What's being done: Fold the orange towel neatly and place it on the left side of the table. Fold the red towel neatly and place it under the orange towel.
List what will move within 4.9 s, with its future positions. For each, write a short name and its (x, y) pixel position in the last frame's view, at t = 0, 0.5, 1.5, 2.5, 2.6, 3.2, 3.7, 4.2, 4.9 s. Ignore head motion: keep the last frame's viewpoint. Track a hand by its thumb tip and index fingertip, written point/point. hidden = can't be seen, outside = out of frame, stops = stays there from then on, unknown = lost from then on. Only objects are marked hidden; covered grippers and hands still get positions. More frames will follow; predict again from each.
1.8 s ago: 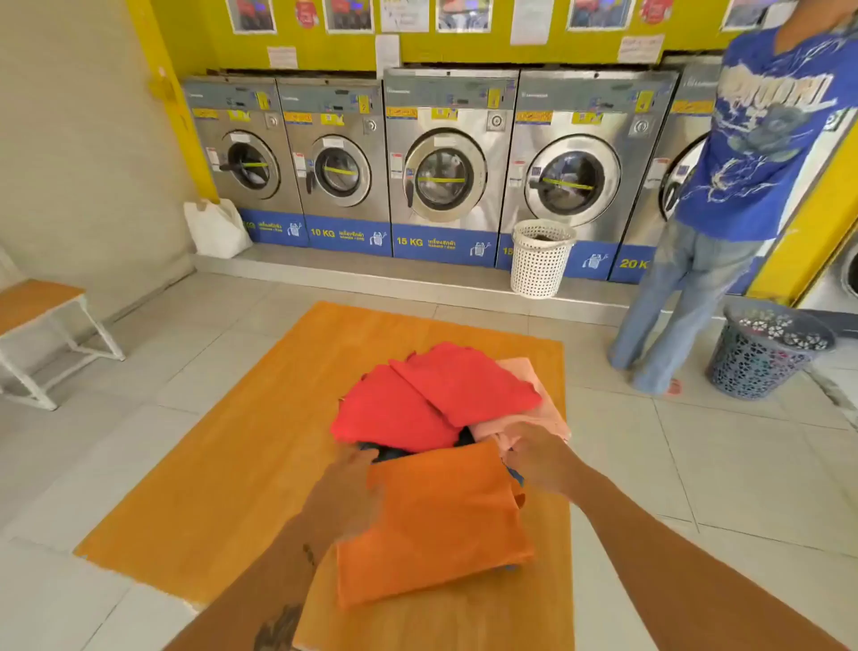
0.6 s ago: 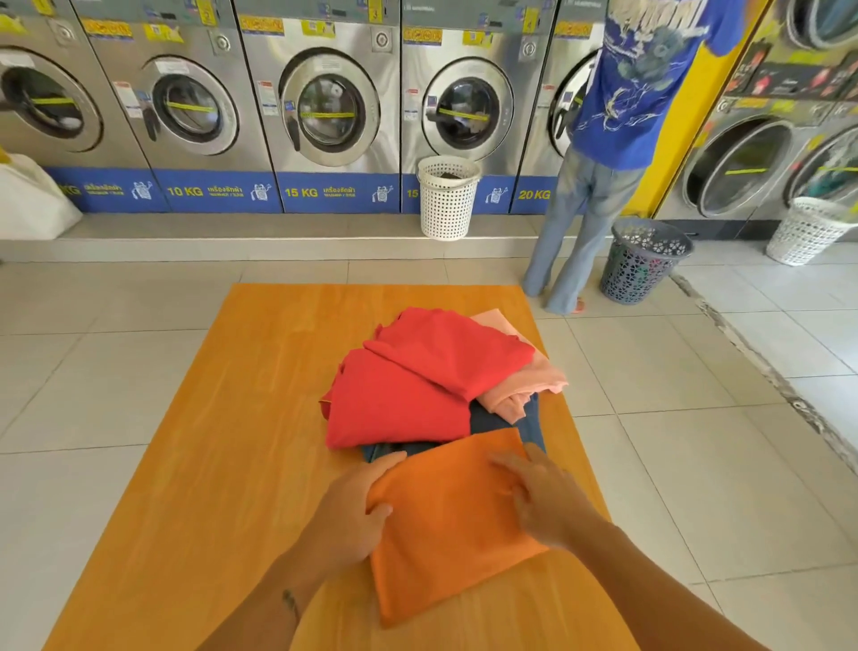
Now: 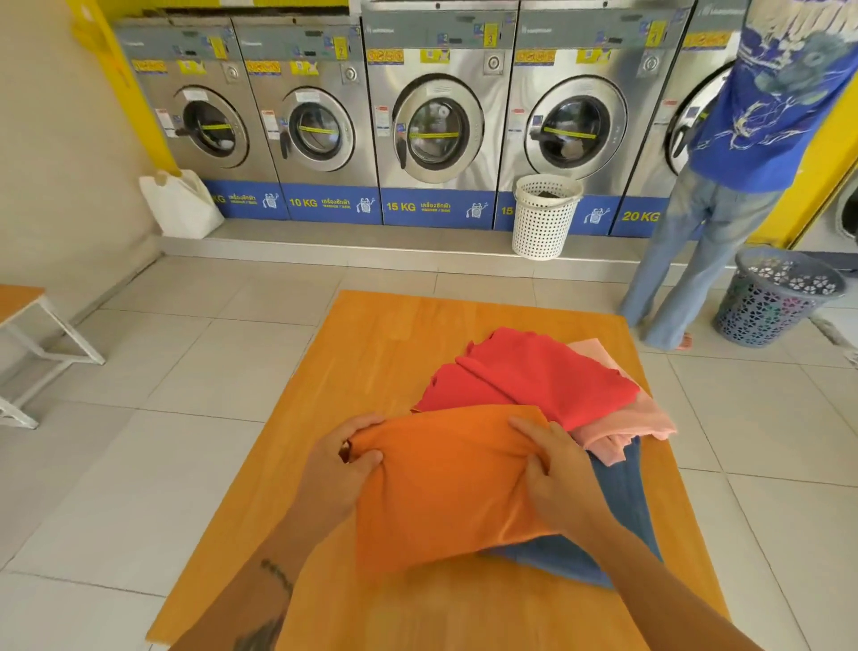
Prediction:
orange folded towel: (449, 486) (367, 359) (385, 317) stops
red folded towel: (550, 376) (550, 376) (550, 376) (538, 381) (541, 384) (540, 391) (490, 334) (366, 378) (358, 391)
left hand: (381, 450)/(388, 418) (327, 334)/(335, 312) (364, 331)/(372, 316) (497, 351)/(487, 335) (505, 349)/(495, 330) (519, 356)/(533, 319) (448, 293)/(460, 262) (311, 341)/(326, 322) (322, 351)/(329, 331)
right hand: (535, 459)/(507, 420) (428, 350)/(418, 328) (434, 335)/(438, 313) (595, 385)/(613, 368) (603, 380)/(621, 364) (581, 377)/(590, 347) (538, 318)/(525, 287) (402, 348)/(393, 328) (443, 376)/(432, 354)

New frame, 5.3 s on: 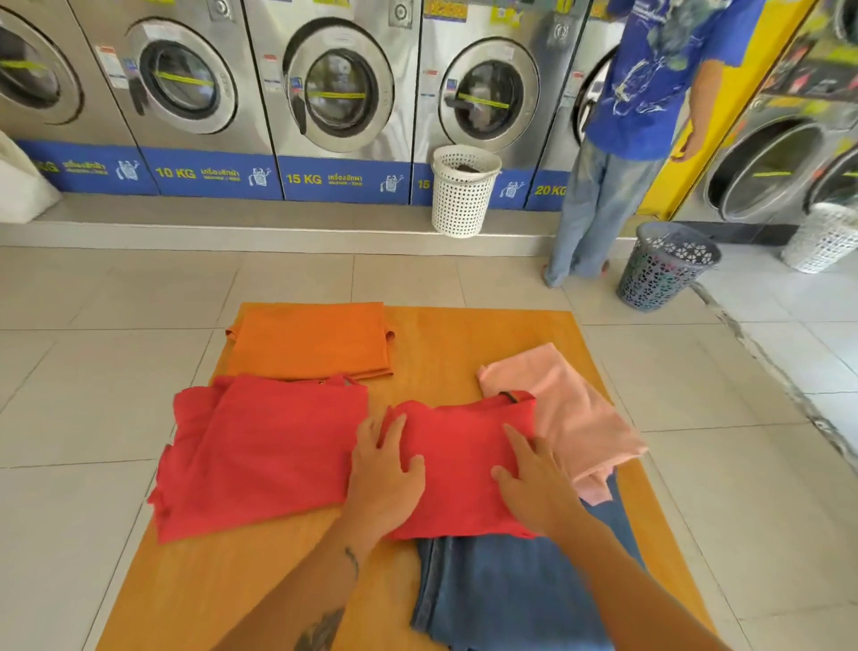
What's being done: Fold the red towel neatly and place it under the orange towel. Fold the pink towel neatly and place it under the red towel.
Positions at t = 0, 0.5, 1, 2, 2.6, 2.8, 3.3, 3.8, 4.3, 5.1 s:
red folded towel with dark trim: (459, 467) (464, 479) (300, 486) (246, 566) (246, 521) stops
pink folded towel: (570, 416) (570, 416) (570, 416) (570, 416) (570, 416) (570, 416) (564, 418) (555, 417) (562, 401) outside
left hand: (420, 454)/(403, 414) (423, 469)/(418, 421) (249, 482)/(235, 430) (201, 581)/(224, 528) (453, 462)/(470, 426) (511, 432)/(516, 400) (518, 378)/(523, 356) (524, 369)/(541, 342) (505, 363)/(525, 323) outside/(137, 611)
right hand: (497, 468)/(510, 428) (505, 475)/(499, 445) (359, 469)/(346, 416) (298, 604)/(314, 533) (600, 516)/(607, 473) (634, 492)/(652, 461) (620, 434)/(646, 420) (608, 423)/(622, 398) (624, 403)/(638, 351) (331, 599)/(288, 560)

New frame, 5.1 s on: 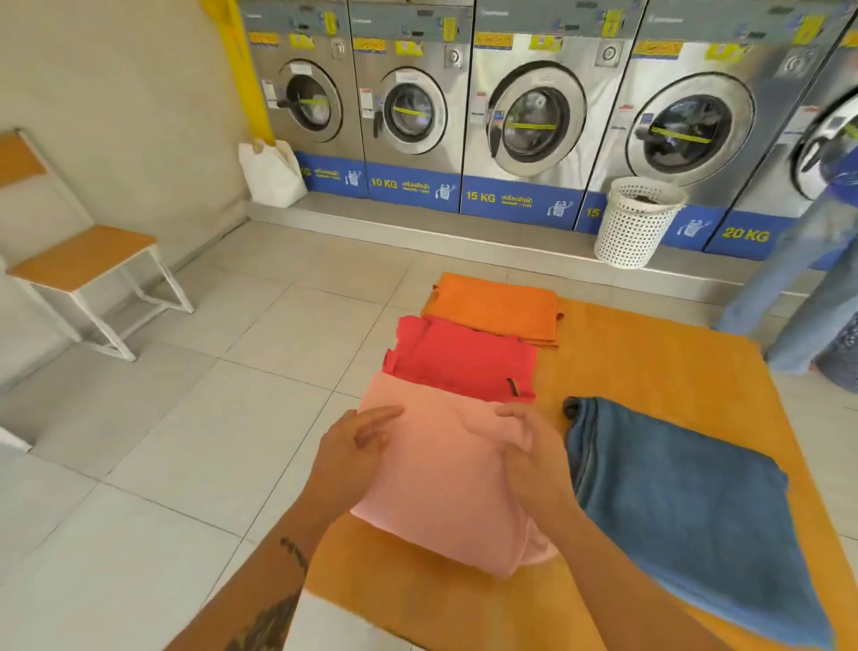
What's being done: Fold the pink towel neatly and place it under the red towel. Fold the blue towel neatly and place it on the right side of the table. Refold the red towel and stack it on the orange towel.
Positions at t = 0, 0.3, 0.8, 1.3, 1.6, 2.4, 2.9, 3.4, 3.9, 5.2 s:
red folded towel: (463, 352) (463, 352) (463, 352) (463, 352) (463, 352) (463, 352) (463, 352) (463, 352) (463, 352) (469, 295)
pink folded towel: (445, 472) (393, 516) (389, 516) (421, 452) stops
blue folded denim cloth: (690, 503) (690, 503) (690, 503) (690, 503) (676, 507) (685, 399) (673, 391) (686, 389) stops
left hand: (383, 431)/(405, 406) (343, 475)/(364, 452) (314, 463)/(336, 438) (515, 430)/(537, 406) (600, 477)/(589, 437) (629, 373)/(633, 347) (615, 387)/(611, 354) (532, 361)/(542, 344) (422, 336)/(434, 319) (447, 294)/(458, 268)
right hand: (513, 455)/(493, 414) (468, 496)/(449, 459) (485, 511)/(475, 462) (672, 503)/(669, 469) (769, 533)/(778, 490) (745, 397)/(752, 365) (733, 418)/(746, 389) (655, 386)/(646, 361) (532, 364)/(536, 344) (527, 309)/(518, 288)

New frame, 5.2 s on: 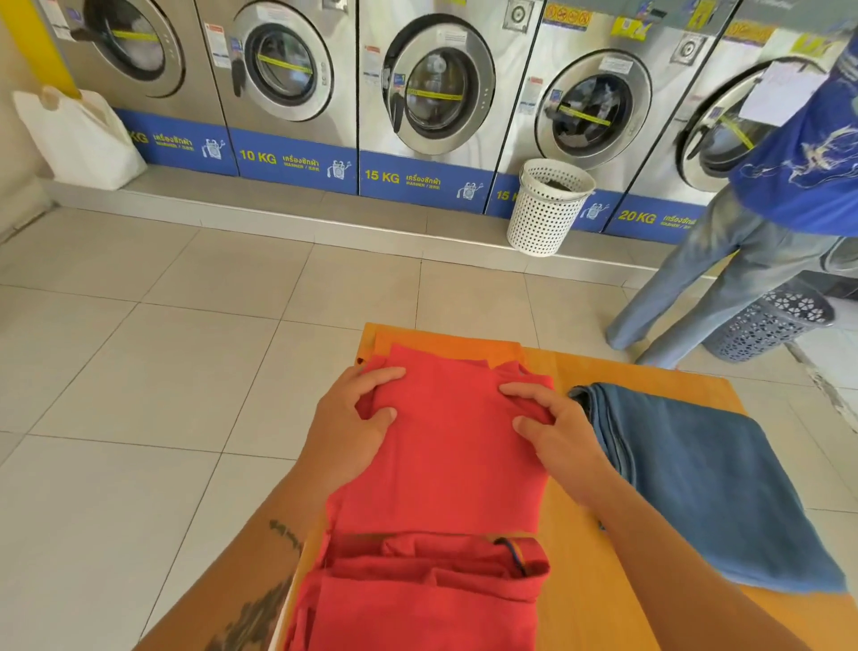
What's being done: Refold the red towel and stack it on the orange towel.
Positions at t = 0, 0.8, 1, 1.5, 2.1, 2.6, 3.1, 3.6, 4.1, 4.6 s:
red folded towel: (442, 440) (438, 386) (447, 422) stops
red folded towel with dark trim: (422, 597) (422, 597) (422, 597) (431, 634) (465, 592) (474, 593) (465, 374) (442, 382) (444, 362) (444, 362)
left hand: (392, 408)/(407, 368) (384, 350)/(385, 328) (356, 410)/(361, 380) (369, 602)/(391, 534) (404, 577)/(394, 519) (420, 557)/(426, 513) (413, 339)/(418, 310) (392, 351)/(400, 334) (349, 489)/(359, 451) outside
right hand: (517, 420)/(501, 389) (495, 402)/(510, 370) (514, 450)/(517, 409) (482, 640)/(501, 536) (524, 583)/(542, 515) (534, 560)/(525, 500) (521, 350)/(521, 316) (497, 373)/(500, 350) (511, 481)/(507, 444) outside

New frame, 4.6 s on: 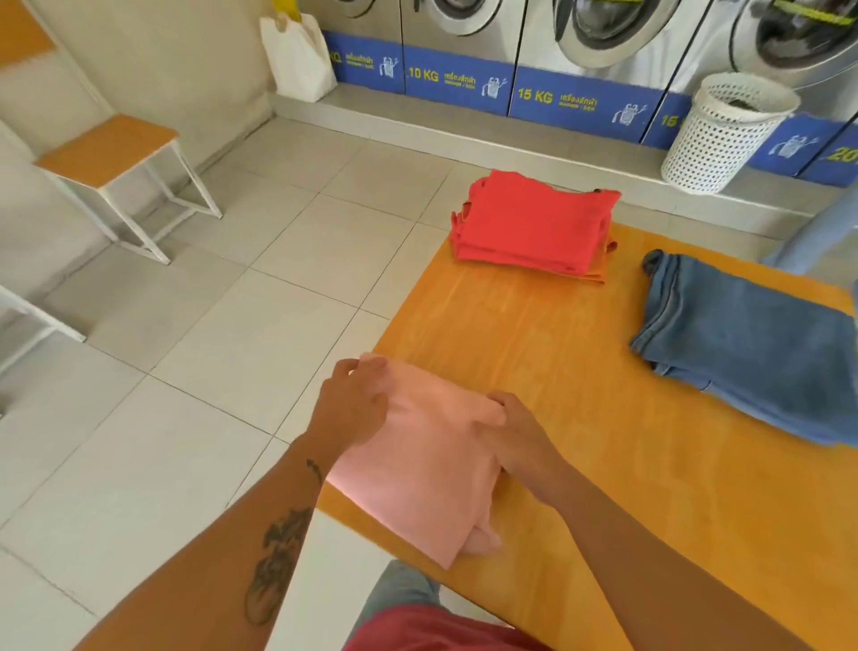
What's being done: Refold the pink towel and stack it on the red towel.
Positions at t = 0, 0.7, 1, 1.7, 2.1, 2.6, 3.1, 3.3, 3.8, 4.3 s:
pink folded towel: (418, 456) (512, 394) (510, 396) (539, 224) (532, 204) (533, 192) stops
left hand: (378, 393)/(384, 361) (456, 350)/(462, 315) (479, 365)/(486, 328) (506, 193)/(514, 164) (494, 180)/(505, 175) (519, 185)/(525, 179) (514, 181)/(505, 173) (522, 175)/(527, 158) (517, 194)/(519, 179) (516, 196)/(518, 176)
right hand: (473, 422)/(483, 394) (591, 373)/(624, 345) (551, 384)/(581, 352) (588, 228)/(601, 194) (578, 217)/(587, 202) (551, 194)/(567, 183) (587, 188)/(610, 179) (558, 193)/(577, 170) (553, 188)/(566, 180) (556, 207)/(580, 184)

